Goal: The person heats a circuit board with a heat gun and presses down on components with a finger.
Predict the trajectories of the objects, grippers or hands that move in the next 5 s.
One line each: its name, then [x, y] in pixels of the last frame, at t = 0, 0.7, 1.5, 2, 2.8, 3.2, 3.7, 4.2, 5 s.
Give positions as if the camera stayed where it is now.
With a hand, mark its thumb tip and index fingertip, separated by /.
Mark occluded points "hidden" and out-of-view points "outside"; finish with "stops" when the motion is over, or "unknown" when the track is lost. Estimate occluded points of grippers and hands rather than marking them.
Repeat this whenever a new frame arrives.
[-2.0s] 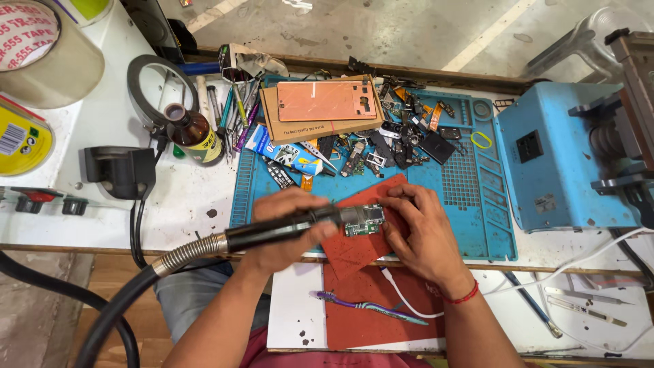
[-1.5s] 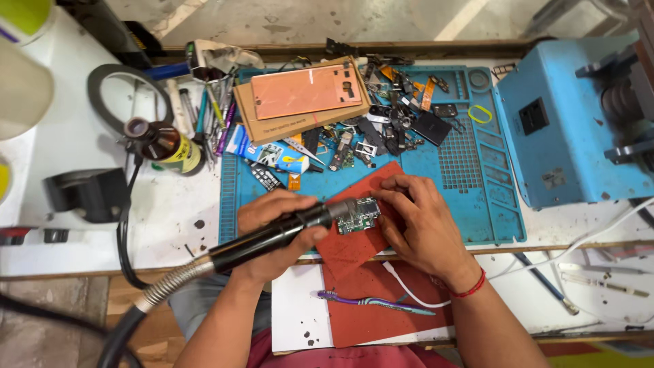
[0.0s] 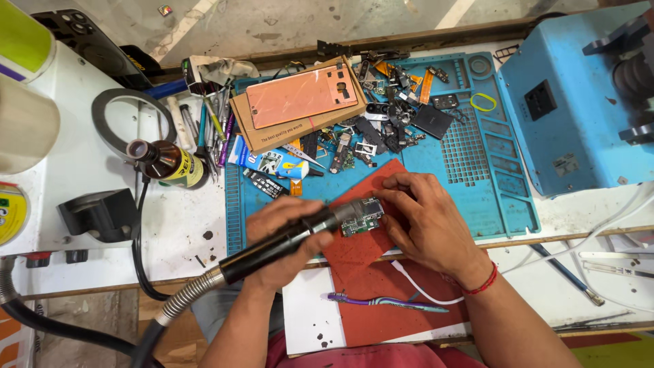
left hand: [332, 239]/[320, 207] [327, 249]/[319, 210] [323, 246]/[316, 221] [330, 260]/[322, 223] [324, 242]/[313, 214] [321, 238]/[311, 212] [326, 249]/[318, 220] [324, 250]/[319, 219] [322, 246]/[312, 215]

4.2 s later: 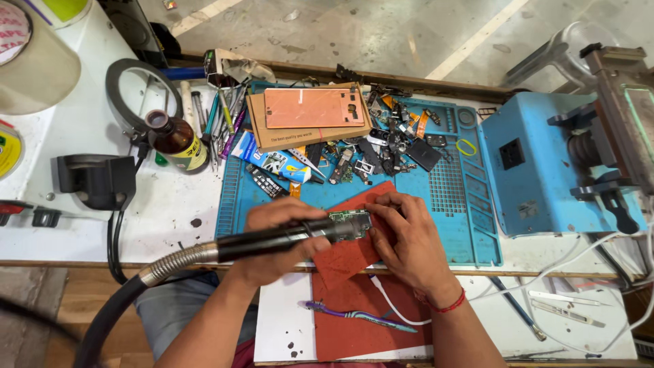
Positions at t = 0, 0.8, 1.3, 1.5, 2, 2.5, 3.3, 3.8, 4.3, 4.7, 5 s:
left hand: [325, 247]/[321, 218] [325, 243]/[317, 213] [326, 240]/[319, 209] [326, 242]/[319, 211] [324, 238]/[318, 210] [326, 245]/[320, 215] [327, 256]/[323, 219] [325, 235]/[316, 205] [323, 232]/[316, 207] [325, 249]/[323, 221] [328, 242]/[318, 211]

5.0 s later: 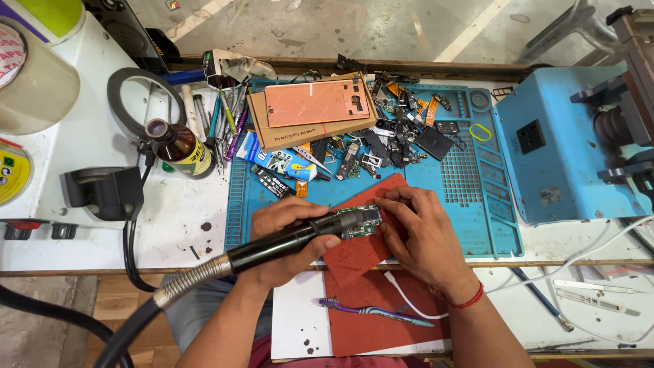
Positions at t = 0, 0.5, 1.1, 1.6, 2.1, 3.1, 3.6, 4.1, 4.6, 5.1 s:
black heat gun with hose: [282, 243] [277, 242] [272, 238] [263, 236] [269, 236] [275, 237] [281, 236] [285, 238] [272, 239] [264, 232]
left hand: [336, 242]/[325, 212] [333, 243]/[324, 213] [328, 232]/[319, 206] [319, 226]/[312, 200] [326, 228]/[318, 202] [328, 238]/[322, 211] [331, 237]/[322, 205] [332, 246]/[327, 217] [325, 241]/[321, 214] [319, 222]/[310, 198]

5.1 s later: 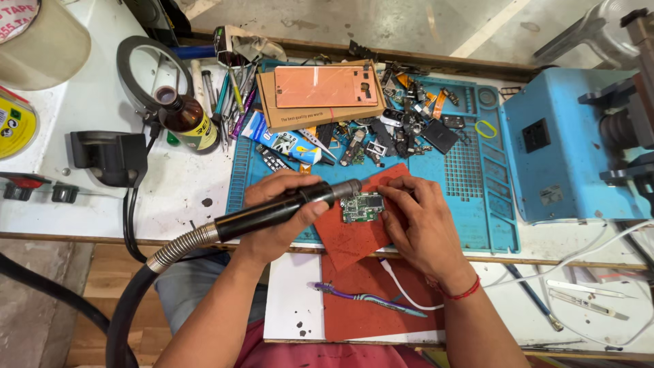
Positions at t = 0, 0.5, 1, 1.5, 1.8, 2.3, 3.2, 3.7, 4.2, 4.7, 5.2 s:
black heat gun with hose: [270, 213] [280, 218] [283, 224] [284, 222] [275, 217] [279, 214] [278, 217] stops
folded purple banknote: hidden hidden hidden hidden hidden hidden [345, 328] [351, 325] outside hidden hidden
left hand: [325, 206]/[318, 182] [335, 224]/[328, 194] [338, 232]/[333, 200] [337, 228]/[331, 197] [331, 219]/[324, 193] [332, 218]/[324, 189] [331, 219]/[323, 196] [335, 225]/[327, 198] [336, 220]/[326, 195] stops
right hand: [386, 214]/[381, 188] [386, 215]/[383, 190] [386, 216]/[382, 189] [385, 215]/[381, 188] [385, 217]/[382, 190] [385, 212]/[381, 189] [444, 270]/[442, 270] [362, 348]/[369, 336] outside [413, 351]/[413, 344] [375, 364]/[370, 337]

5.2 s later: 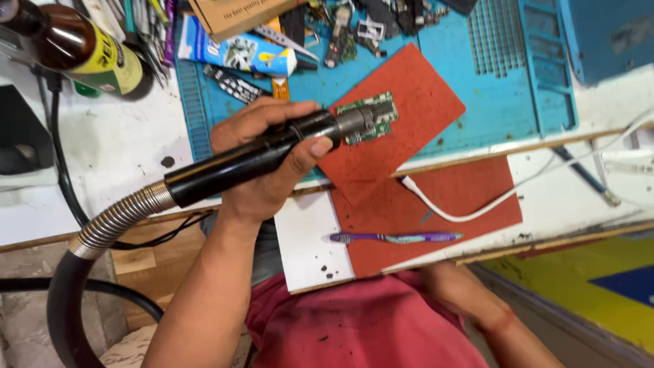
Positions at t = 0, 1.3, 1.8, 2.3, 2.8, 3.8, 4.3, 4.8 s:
black heat gun with hose: [247, 162] [253, 158] [246, 164] [235, 169] [237, 168] [248, 177] [247, 174] [240, 166]
left hand: [328, 143]/[310, 110] [327, 145]/[308, 116] [326, 146]/[306, 114] [318, 146]/[299, 115] [314, 153]/[301, 123] [321, 164]/[307, 129] [317, 144]/[296, 114] [310, 132]/[289, 103]
right hand: [408, 276]/[399, 252] [436, 263]/[441, 259] [436, 263]/[438, 249] [455, 300]/[431, 284] [386, 148]/[369, 88] [398, 133]/[378, 96] stops

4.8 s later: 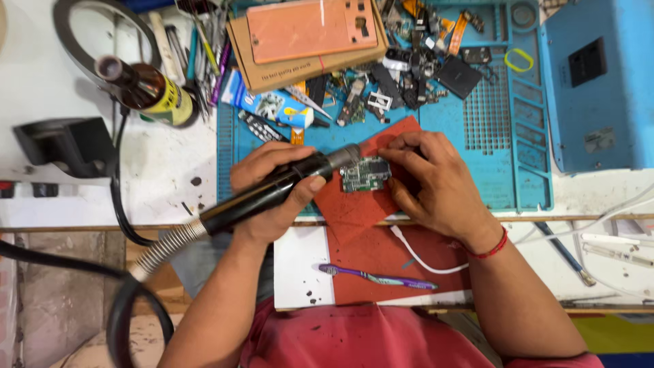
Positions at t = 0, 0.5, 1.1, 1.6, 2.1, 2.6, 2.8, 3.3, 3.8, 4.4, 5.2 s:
black heat gun with hose: [262, 195] [265, 198] [264, 194] [257, 184] [265, 189] [269, 197] [257, 192] [267, 200] [266, 208] [251, 193] [272, 197]
left hand: [322, 177]/[310, 151] [328, 198]/[322, 166] [321, 175]/[305, 148] [313, 164]/[303, 142] [324, 182]/[318, 159] [330, 197]/[324, 168] [320, 181]/[315, 159] [329, 196]/[319, 164] [328, 202]/[318, 170] [313, 170]/[302, 149] [333, 194]/[326, 170]

